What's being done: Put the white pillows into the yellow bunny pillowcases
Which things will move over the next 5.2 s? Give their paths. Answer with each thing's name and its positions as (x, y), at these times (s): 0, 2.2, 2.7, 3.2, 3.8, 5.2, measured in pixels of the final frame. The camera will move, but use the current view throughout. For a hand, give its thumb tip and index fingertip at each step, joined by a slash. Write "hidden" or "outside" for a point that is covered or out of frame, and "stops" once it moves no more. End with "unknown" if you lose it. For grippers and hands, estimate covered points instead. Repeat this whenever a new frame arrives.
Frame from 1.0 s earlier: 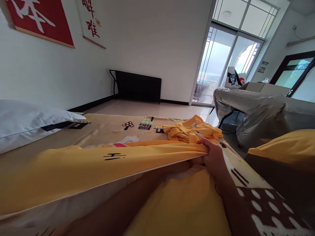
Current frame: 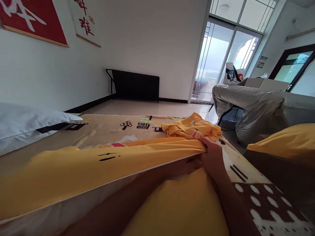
white pillow: (69, 210) (63, 214) (64, 215) (67, 213) (63, 217) hidden
left hand: (198, 161)/(203, 163) (195, 159)/(199, 144) (195, 161)/(200, 147) (197, 161)/(204, 154) (199, 162)/(205, 150) unknown

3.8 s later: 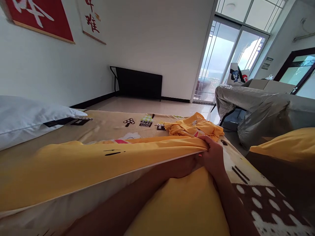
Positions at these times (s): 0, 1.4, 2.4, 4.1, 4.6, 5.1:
right hand: (203, 152)/(196, 141) (202, 152)/(191, 143) (199, 152)/(190, 143) unknown

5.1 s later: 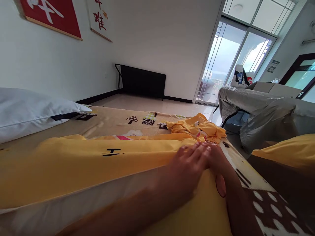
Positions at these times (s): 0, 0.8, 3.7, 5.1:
yellow bunny pillowcase: (121, 169) (121, 171) (64, 215) hidden
left hand: (196, 173)/(210, 153) (193, 164)/(189, 169) (67, 134)/(86, 116) unknown

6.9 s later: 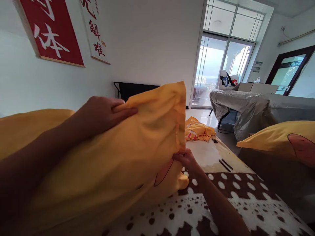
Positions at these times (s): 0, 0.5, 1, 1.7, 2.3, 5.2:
yellow bunny pillowcase: (108, 167) (109, 174) (95, 166) (91, 166) (86, 156) (106, 185)
white pillow: hidden hidden hidden hidden (78, 170) (109, 157)
left hand: (136, 111)/(119, 119) (136, 126)/(136, 125) (137, 195)/(151, 185) (127, 189)/(134, 185) (150, 181)/(150, 188) (73, 168)/(76, 158)
right hand: (172, 157)/(172, 159) (171, 158)/(171, 154) (173, 157)/(176, 160) (174, 156)/(171, 155) (167, 171)/(162, 171) (195, 163)/(198, 164)

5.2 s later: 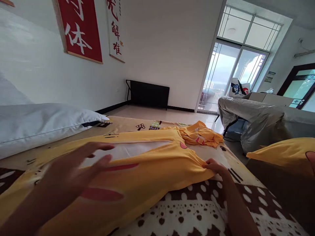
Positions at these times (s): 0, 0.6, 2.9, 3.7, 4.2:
yellow bunny pillowcase: (118, 177) (123, 177) (128, 167) (115, 177) (108, 160)
white pillow: (123, 151) (103, 154) (152, 174) (152, 177) (152, 178)
left hand: (106, 156)/(106, 147) (136, 154)/(133, 163) (130, 172)/(145, 155) unknown
right hand: (204, 167)/(207, 169) (177, 180)/(171, 169) (199, 166)/(200, 170) (187, 163)/(182, 156) (182, 162)/(178, 154)

